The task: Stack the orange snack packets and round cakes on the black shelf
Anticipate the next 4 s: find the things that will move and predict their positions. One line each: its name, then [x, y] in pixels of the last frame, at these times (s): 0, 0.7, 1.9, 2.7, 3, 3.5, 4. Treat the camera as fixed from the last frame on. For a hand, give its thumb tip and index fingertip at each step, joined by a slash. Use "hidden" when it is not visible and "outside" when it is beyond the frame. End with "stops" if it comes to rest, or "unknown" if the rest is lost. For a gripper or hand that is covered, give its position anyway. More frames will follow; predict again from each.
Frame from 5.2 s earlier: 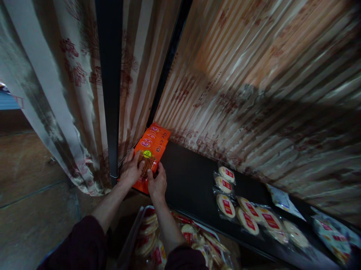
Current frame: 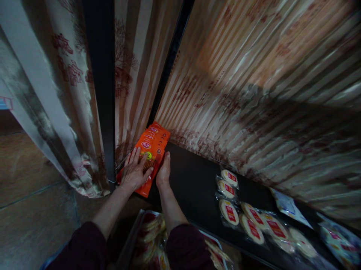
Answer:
left hand: [150, 167]/[147, 154] [147, 172]/[147, 159] [147, 170]/[144, 158] [150, 170]/[146, 158] [175, 215]/[183, 204] outside [176, 260]/[174, 235]

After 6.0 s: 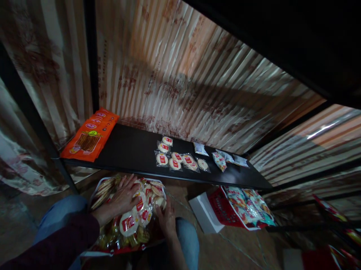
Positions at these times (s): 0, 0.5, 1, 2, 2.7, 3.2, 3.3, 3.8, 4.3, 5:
round cake in clear wrapper with red label: [160, 203] [160, 206] [162, 209] [139, 179] [148, 164] [148, 159] [147, 157] [146, 156] [153, 151] [141, 152]
left hand: [138, 197]/[141, 187] [138, 189]/[144, 185] [150, 197]/[157, 192] [138, 172]/[138, 173] [146, 157]/[145, 159] [140, 155]/[143, 155] [138, 155]/[142, 154] [138, 153]/[141, 150] [144, 150]/[145, 145] [137, 143]/[138, 144]
right hand: [159, 205]/[164, 197] [161, 204]/[165, 200] [168, 200]/[166, 200] [164, 189]/[166, 186] [162, 167]/[152, 170] [155, 158]/[154, 156] [153, 157]/[154, 154] [154, 156]/[158, 152] [154, 155]/[165, 149] [148, 153]/[147, 153]

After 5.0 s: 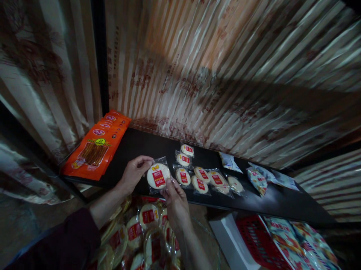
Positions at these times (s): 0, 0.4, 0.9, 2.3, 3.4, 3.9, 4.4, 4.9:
round cake in clear wrapper with red label: [159, 176] [156, 165] [152, 157] [148, 149] [136, 143] [135, 143] [138, 137] [142, 138]
left hand: [154, 163]/[153, 162] [151, 157]/[152, 155] [148, 146]/[149, 146] [142, 149]/[143, 148] [131, 143]/[135, 139] [129, 142]/[136, 139] [129, 138]/[136, 138] [137, 147]/[141, 142]
right hand: [168, 179]/[165, 176] [163, 169]/[163, 169] [158, 161]/[159, 162] [152, 153]/[155, 152] [142, 155]/[141, 148] [141, 156]/[138, 147] [136, 149]/[139, 139] [143, 144]/[144, 144]

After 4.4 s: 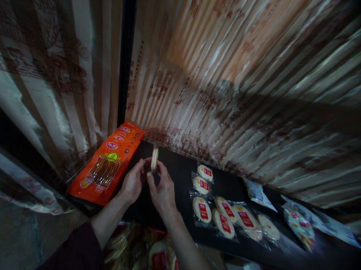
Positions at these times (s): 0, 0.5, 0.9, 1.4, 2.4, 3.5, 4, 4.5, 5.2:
round cake in clear wrapper with red label: [155, 159] [158, 160] [157, 157] [154, 152] [151, 149] [149, 143] stops
left hand: [145, 160]/[152, 159] [152, 170]/[157, 164] [151, 167]/[155, 162] [149, 166]/[152, 158] [147, 165]/[151, 157] [148, 164]/[150, 157] [148, 166]/[151, 158] stops
right hand: [151, 175]/[155, 161] [159, 168]/[159, 166] [156, 163]/[159, 163] [154, 160]/[155, 158] [152, 157]/[155, 155] [150, 151]/[154, 149] [150, 148]/[153, 147] [152, 148]/[155, 144] [152, 148]/[156, 141]

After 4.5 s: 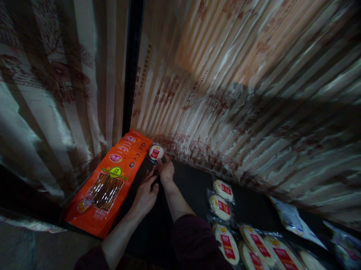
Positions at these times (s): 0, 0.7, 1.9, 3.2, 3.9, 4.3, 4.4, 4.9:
left hand: [156, 185]/[161, 175] [157, 186]/[162, 179] [156, 186]/[161, 180] outside outside outside outside outside
right hand: [160, 160]/[163, 155] [160, 160]/[164, 152] [162, 161]/[164, 152] [180, 244]/[172, 232] outside outside outside outside

